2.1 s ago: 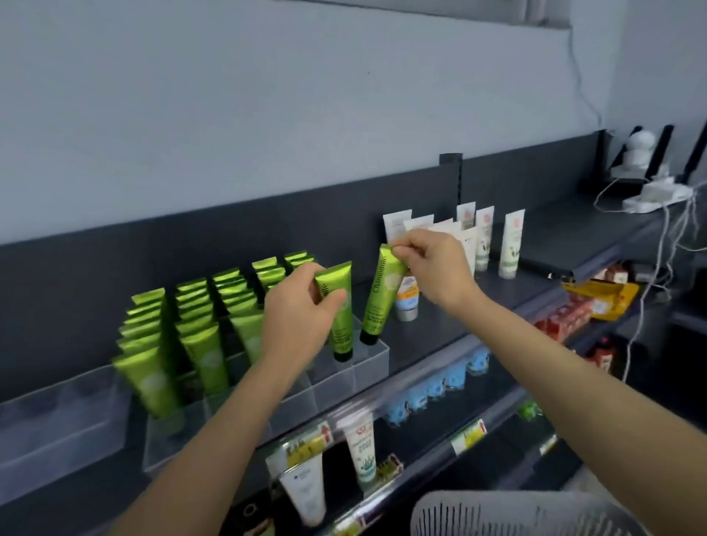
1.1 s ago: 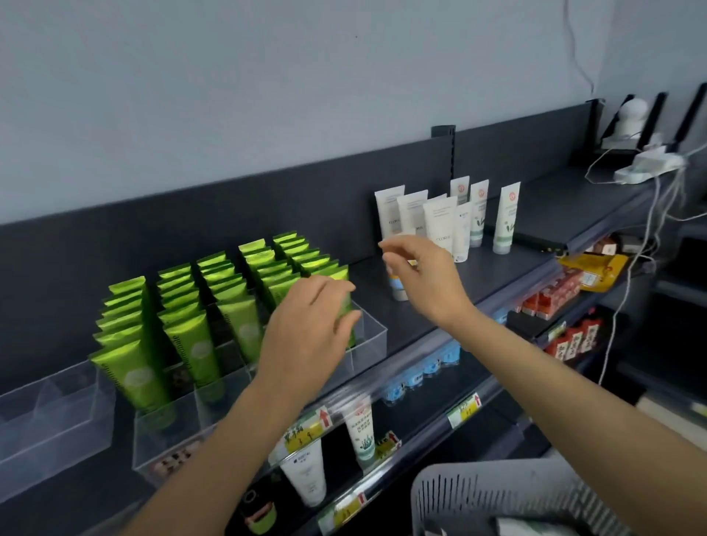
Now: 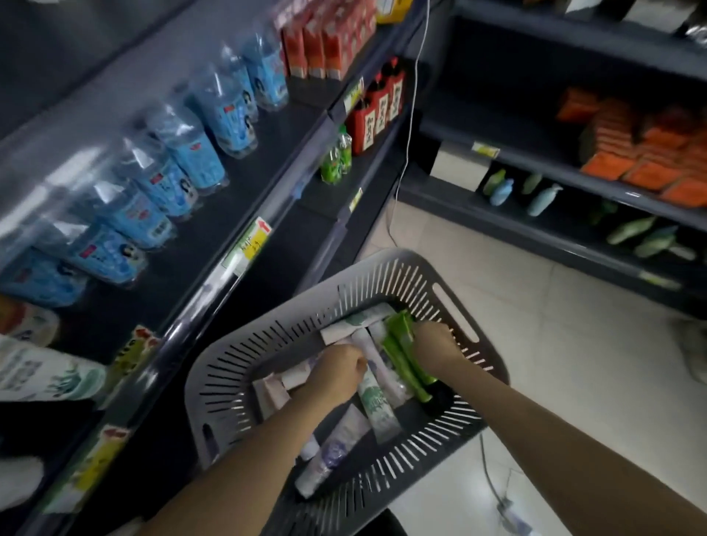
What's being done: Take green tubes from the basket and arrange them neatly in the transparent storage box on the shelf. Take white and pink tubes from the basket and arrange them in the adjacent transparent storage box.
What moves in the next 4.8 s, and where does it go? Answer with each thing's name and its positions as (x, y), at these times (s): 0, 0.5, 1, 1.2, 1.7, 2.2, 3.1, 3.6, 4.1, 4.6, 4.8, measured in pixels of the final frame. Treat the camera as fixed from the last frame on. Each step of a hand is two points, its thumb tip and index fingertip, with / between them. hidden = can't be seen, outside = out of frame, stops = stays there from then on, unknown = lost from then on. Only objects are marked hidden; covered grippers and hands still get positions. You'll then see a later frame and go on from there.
green tube: (405, 370) (410, 376) (379, 368) (323, 359) hidden hidden hidden hidden hidden hidden hidden
green tube: (409, 345) (409, 346) (395, 350) (354, 330) outside hidden hidden hidden hidden hidden hidden
green tube: (422, 365) (422, 365) (422, 365) (422, 365) (422, 365) (422, 365) (422, 365) (422, 365) (422, 365) (402, 324) (387, 339)
pink tube with purple label: (298, 374) (298, 374) (298, 374) (298, 374) (298, 374) (298, 374) (298, 374) (298, 374) (298, 374) (298, 374) (337, 351)
left hand: (360, 359)/(356, 373) (387, 343)/(387, 353) (355, 350)/(360, 351) (311, 326)/(314, 328) unknown
right hand: (420, 336)/(416, 336) (411, 333)/(408, 339) (391, 329)/(386, 324) (349, 310)/(365, 311) unknown

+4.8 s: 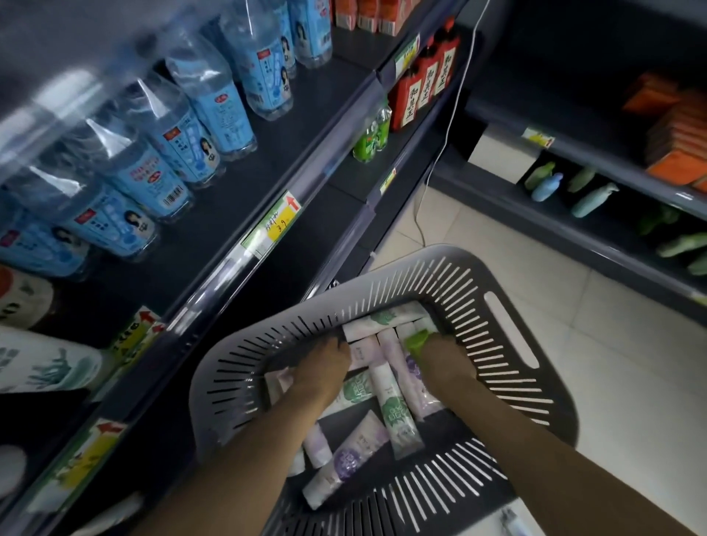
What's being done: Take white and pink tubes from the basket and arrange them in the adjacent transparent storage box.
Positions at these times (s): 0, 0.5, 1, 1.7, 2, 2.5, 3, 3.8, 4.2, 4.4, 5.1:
green tube: (420, 346) (407, 356) hidden hidden hidden hidden hidden hidden hidden hidden hidden
pink tube with purple label: (361, 354) (333, 343) outside hidden hidden hidden hidden hidden hidden hidden hidden
left hand: (332, 361)/(339, 346) (310, 370)/(310, 338) outside unknown
right hand: (434, 360)/(434, 348) (406, 336)/(410, 330) outside unknown

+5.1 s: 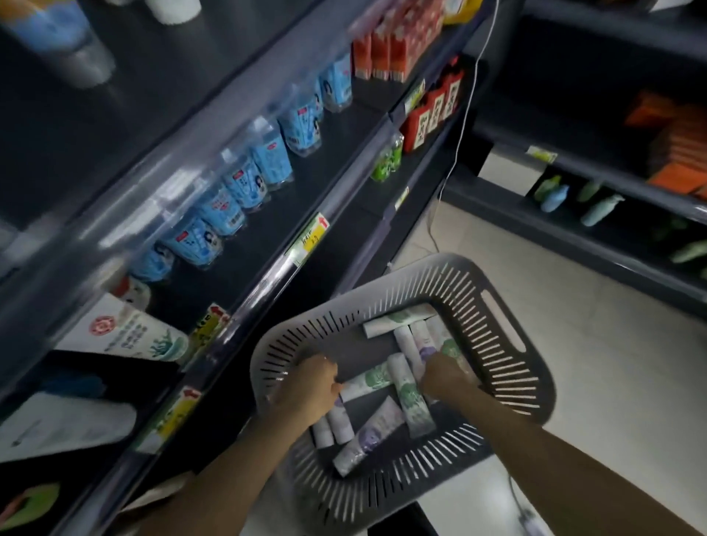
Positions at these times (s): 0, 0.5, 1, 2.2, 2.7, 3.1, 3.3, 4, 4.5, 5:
pink tube with purple label: (339, 420) (339, 420) (334, 403) (83, 508) hidden hidden hidden hidden hidden hidden
pink tube with purple label: (408, 348) (408, 348) (398, 350) (226, 187) hidden hidden hidden hidden hidden hidden
white tube with green label: (410, 395) (410, 395) (387, 380) (240, 401) hidden hidden hidden hidden hidden hidden
left hand: (338, 377)/(331, 381) (327, 367)/(316, 365) (320, 362)/(318, 361) (106, 372)/(142, 341) unknown
right hand: (423, 376)/(428, 359) (393, 385)/(426, 357) (381, 392)/(413, 366) (178, 370)/(245, 276) unknown

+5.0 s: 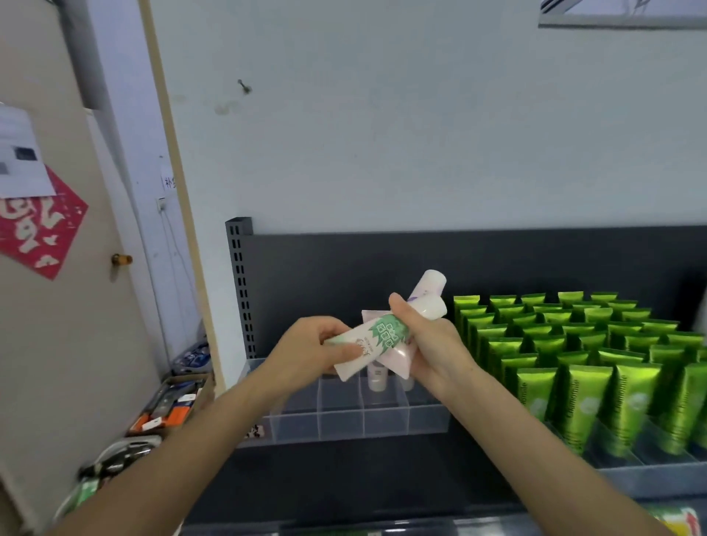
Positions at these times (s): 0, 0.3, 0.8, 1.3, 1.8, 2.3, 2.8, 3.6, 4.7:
pink tube with purple label: (414, 318) (396, 327) (372, 307) (323, 313) (262, 326) (252, 338) hidden hidden hidden
white tube with green label: (384, 336) (328, 308) (270, 347) (245, 386) (241, 388) (238, 391) (245, 399) stops
left hand: (361, 348)/(361, 342) (301, 308)/(302, 301) (270, 314)/(270, 307) (255, 352)/(259, 344) (249, 362)/(249, 350) (242, 365)/(247, 349) (297, 333)/(296, 312) outside outside
right hand: (384, 303)/(386, 313) (375, 348)/(380, 330) (365, 324)/(377, 306) (335, 316)/(343, 302) (263, 335)/(265, 311) (254, 343)/(260, 333) (315, 316)/(314, 294) outside outside

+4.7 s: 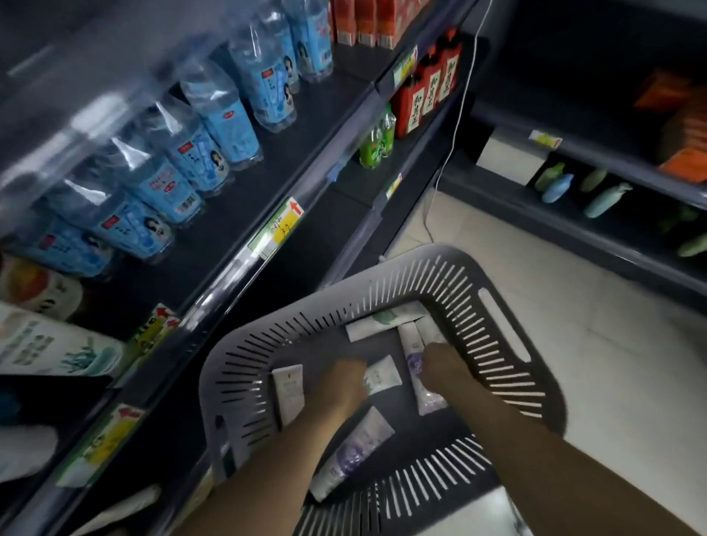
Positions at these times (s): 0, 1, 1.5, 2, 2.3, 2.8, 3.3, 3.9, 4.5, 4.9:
pink tube with purple label: (420, 368) (358, 326) outside hidden hidden hidden hidden hidden hidden hidden
white tube with green label: (376, 377) (302, 374) hidden hidden hidden hidden hidden hidden hidden hidden
left hand: (361, 384)/(360, 380) (320, 351)/(301, 361) unknown
right hand: (422, 365)/(428, 359) (376, 319)/(388, 316) unknown

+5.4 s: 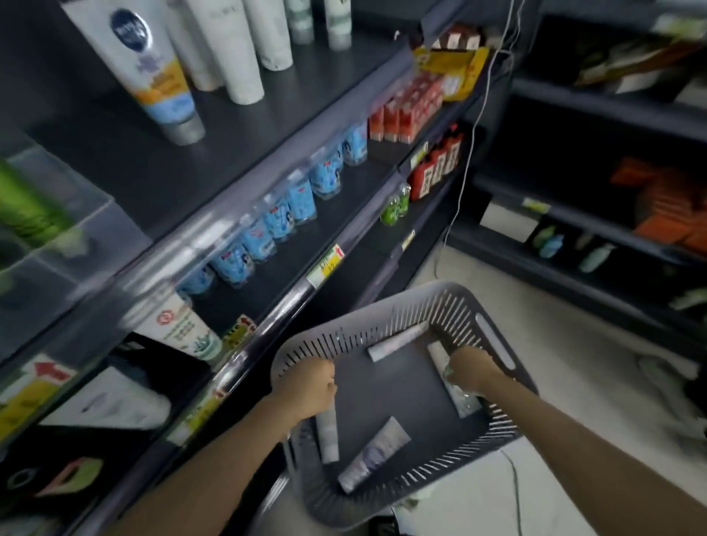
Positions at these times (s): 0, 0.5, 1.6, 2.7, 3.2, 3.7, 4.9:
white tube with green label: (327, 429) (328, 433) (318, 378) hidden hidden hidden hidden
white tube with green label: (452, 379) (446, 374) (393, 357) hidden hidden hidden hidden
left hand: (334, 381)/(325, 392) (336, 392)/(327, 397) (322, 360)/(315, 354) unknown
right hand: (448, 366)/(454, 367) (444, 377)/(450, 374) (404, 335)/(419, 335) unknown

